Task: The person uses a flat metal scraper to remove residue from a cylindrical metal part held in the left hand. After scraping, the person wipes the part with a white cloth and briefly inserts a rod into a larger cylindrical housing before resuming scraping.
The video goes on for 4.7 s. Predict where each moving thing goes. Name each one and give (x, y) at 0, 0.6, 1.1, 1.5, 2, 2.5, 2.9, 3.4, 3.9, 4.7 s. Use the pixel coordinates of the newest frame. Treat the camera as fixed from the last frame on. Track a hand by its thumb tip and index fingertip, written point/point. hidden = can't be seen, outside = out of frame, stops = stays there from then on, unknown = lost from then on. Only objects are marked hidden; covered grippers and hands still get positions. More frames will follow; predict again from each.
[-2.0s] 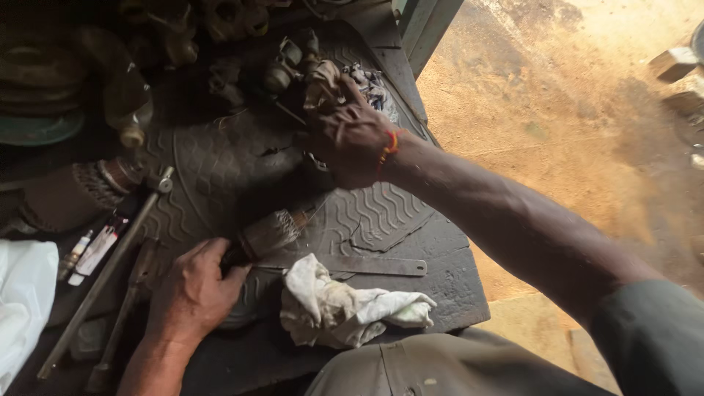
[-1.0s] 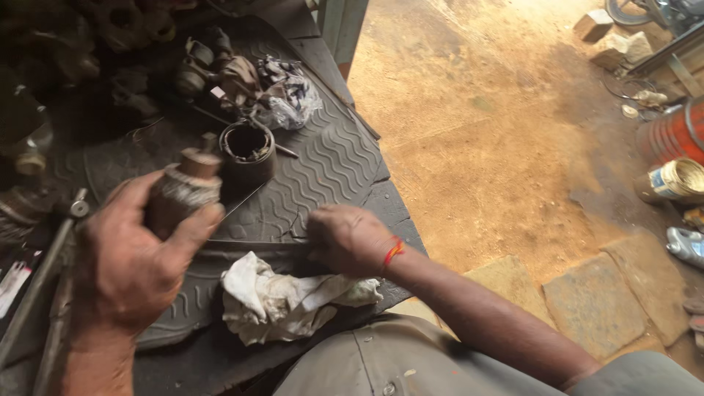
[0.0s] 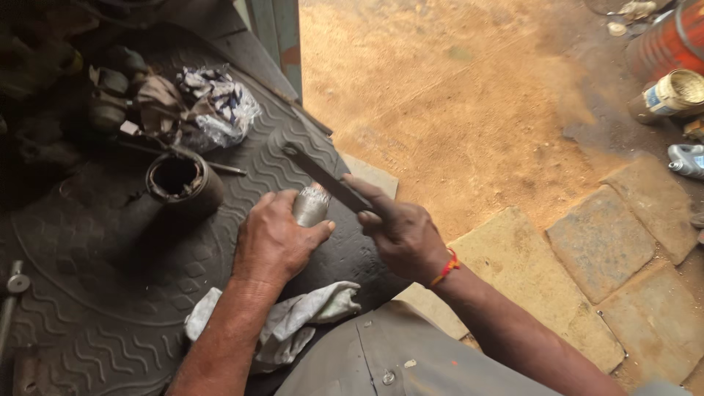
flat metal scraper blade: (352, 198) (331, 184) (313, 197) (338, 191) (328, 193) (327, 186) (340, 192) (345, 193) (313, 208) (334, 189)
left hand: (332, 228)/(297, 201) (328, 231)/(297, 204) (325, 234)/(296, 203) (326, 235)/(296, 199) (331, 243)/(294, 211) (330, 245)/(298, 211) (327, 242)/(298, 210) (329, 242)/(302, 210) (331, 241)/(291, 208) (329, 235)/(295, 218)
right hand: (361, 214)/(349, 176) (346, 205)/(324, 175) (334, 202)/(314, 176) (342, 203)/(322, 176) (343, 205)/(318, 173) (340, 208)/(321, 176) (349, 206)/(325, 179) (354, 213)/(330, 181) (344, 215)/(319, 189) (345, 212)/(322, 183)

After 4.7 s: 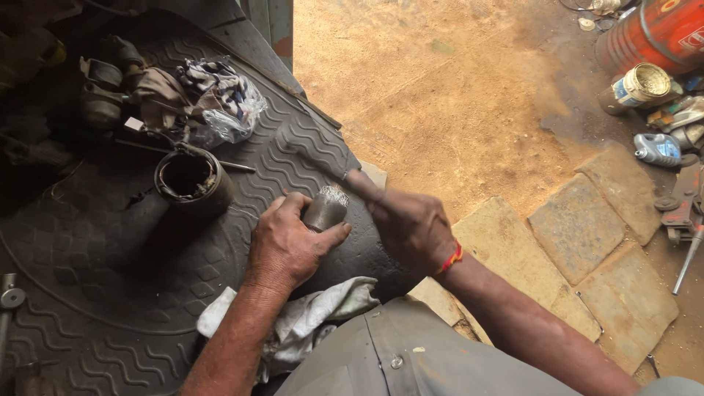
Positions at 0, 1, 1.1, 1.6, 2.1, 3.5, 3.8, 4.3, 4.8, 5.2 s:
cylindrical metal motor armature: (326, 211) (319, 215) (323, 208) (315, 211) (317, 229) (324, 241) (328, 238) (329, 235) (334, 233) (346, 243)
flat metal scraper blade: (352, 183) (333, 204) (359, 183) (368, 189) (356, 204) (360, 216) (360, 209) (359, 204) (361, 205) (377, 207)
left hand: (346, 230)/(308, 212) (346, 228)/(306, 208) (344, 228)/(305, 211) (328, 219)/(308, 220) (330, 239)/(307, 229) (353, 255)/(318, 242) (356, 259)/(322, 248) (359, 258)/(320, 239) (361, 260)/(322, 240) (374, 264)/(325, 240)
right hand: (366, 206)/(344, 176) (366, 210)/(341, 182) (371, 207)/(350, 172) (384, 204)/(366, 170) (382, 221)/(357, 200) (389, 228)/(367, 210) (389, 228)/(366, 213) (391, 225)/(366, 207) (393, 226)/(367, 209) (404, 225)/(382, 207)

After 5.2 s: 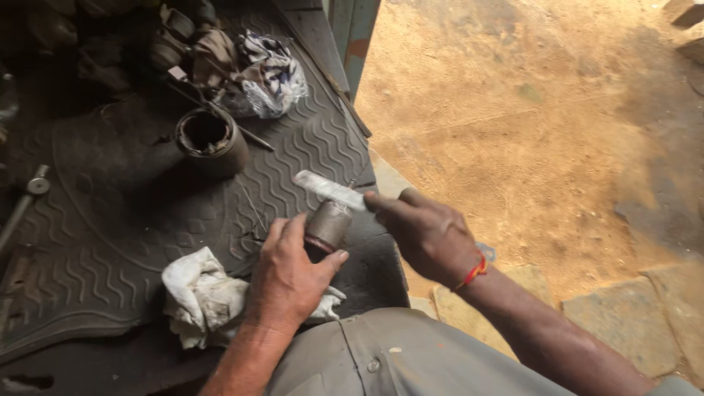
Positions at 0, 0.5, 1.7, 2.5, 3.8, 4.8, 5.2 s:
cylindrical metal motor armature: (328, 227) (323, 228) (325, 224) (324, 229) (309, 224) (315, 229) (315, 230)
flat metal scraper blade: (362, 202) (354, 206) (353, 200) (337, 228) (343, 200) (360, 182) (334, 199)
left hand: (345, 254)/(311, 218) (337, 257)/(304, 226) (340, 252)/(303, 221) (341, 253)/(300, 227) (329, 251)/(292, 224) (333, 262)/(298, 217) (333, 257)/(301, 216)
right hand: (381, 227)/(367, 204) (372, 233)/(356, 209) (370, 232)/(354, 206) (363, 234)/(346, 209) (362, 227)/(347, 203) (374, 210)/(363, 179) (353, 233)/(339, 202)

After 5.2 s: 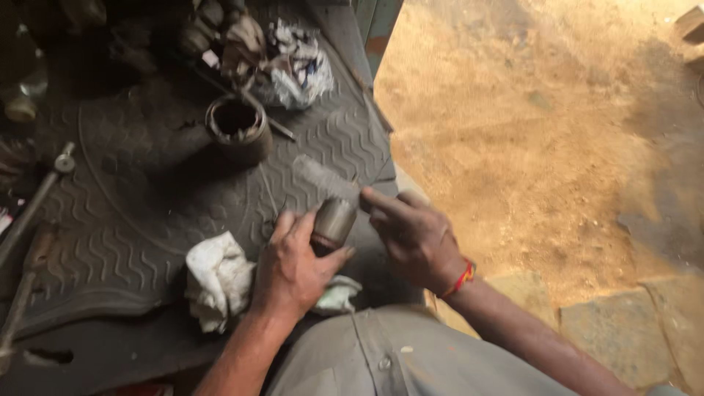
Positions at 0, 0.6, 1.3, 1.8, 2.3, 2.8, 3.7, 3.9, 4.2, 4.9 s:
cylindrical metal motor armature: (333, 223) (330, 211) (332, 204) (320, 203) (317, 208) (319, 203) (332, 210) (332, 217) (335, 214) (329, 214)
flat metal scraper blade: (356, 194) (341, 228) (391, 195) (358, 203) (348, 201) (353, 189) (339, 215) (357, 203) (337, 222) (344, 216)
left hand: (350, 251)/(320, 209) (342, 247)/(314, 210) (337, 237)/(312, 208) (332, 230)/(314, 203) (325, 230)/(313, 209) (326, 229)/(313, 211) (333, 244)/(312, 201) (333, 248)/(314, 206) (337, 246)/(312, 218) (331, 244)/(308, 212)
right hand: (373, 228)/(361, 197) (376, 239)/(358, 208) (396, 218)/(394, 200) (371, 236)/(362, 204) (360, 230)/(350, 202) (364, 222)/(354, 195) (368, 233)/(356, 203) (370, 230)/(357, 202) (362, 237)/(351, 208) (362, 235)/(352, 205)

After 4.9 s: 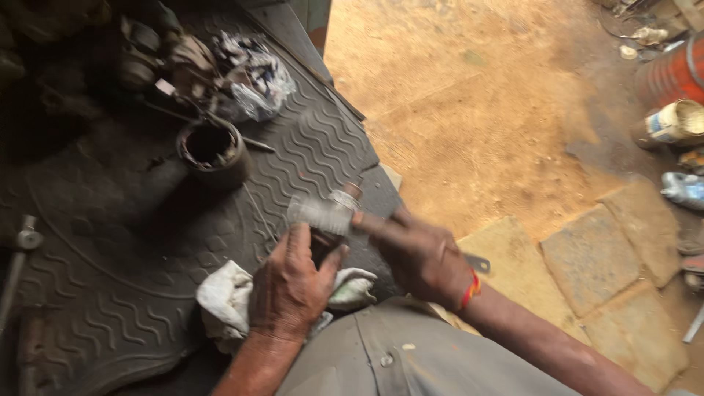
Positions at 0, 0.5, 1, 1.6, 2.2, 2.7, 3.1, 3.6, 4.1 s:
cylindrical metal motor armature: (332, 222) (332, 222) (334, 221) (333, 224) (332, 226) (333, 221) (319, 231) (318, 228) (329, 226)
flat metal scraper blade: (350, 221) (341, 232) (344, 231) (383, 192) (382, 196) (394, 206) (369, 217) (344, 195) (351, 193)
left hand: (342, 252)/(309, 225) (345, 253)/(310, 233) (345, 251)/(312, 228) (351, 252)/(308, 223) (348, 247)/(311, 225) (333, 239)/(308, 231) (320, 232)/(308, 231) (343, 244)/(306, 221) (344, 238)/(315, 215)
right hand: (373, 235)/(356, 208) (370, 240)/(353, 214) (378, 236)/(357, 212) (391, 208)/(380, 177) (392, 214)/(369, 179) (409, 228)/(384, 193) (380, 232)/(348, 205) (354, 209)/(322, 180) (364, 206)/(335, 172)

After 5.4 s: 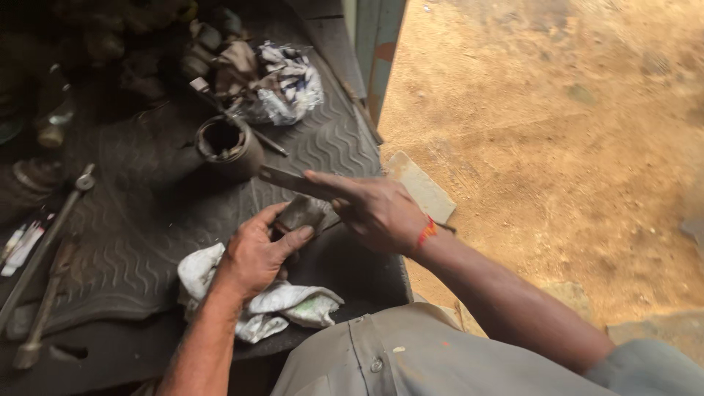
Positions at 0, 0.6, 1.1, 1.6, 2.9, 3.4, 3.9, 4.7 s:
cylindrical metal motor armature: (301, 217) (304, 214) (303, 214) (302, 213) (302, 206) (299, 202) stops
flat metal scraper blade: (324, 192) (318, 179) (330, 186) (341, 199) (313, 174) (349, 198) (307, 176) (328, 188)
left hand: (312, 232)/(303, 211) (302, 215)/(311, 200) (307, 226)/(302, 207) (300, 218)/(301, 209) (293, 211)/(306, 204) (306, 215)/(285, 195) (302, 209)/(295, 198) (296, 202)/(297, 199)
right hand: (338, 209)/(312, 173) (326, 195)/(303, 156) (337, 201)/(316, 163) (347, 213)/(323, 178) (317, 185)/(299, 150) (351, 213)/(339, 177) (318, 193)/(300, 159) (333, 203)/(317, 170)

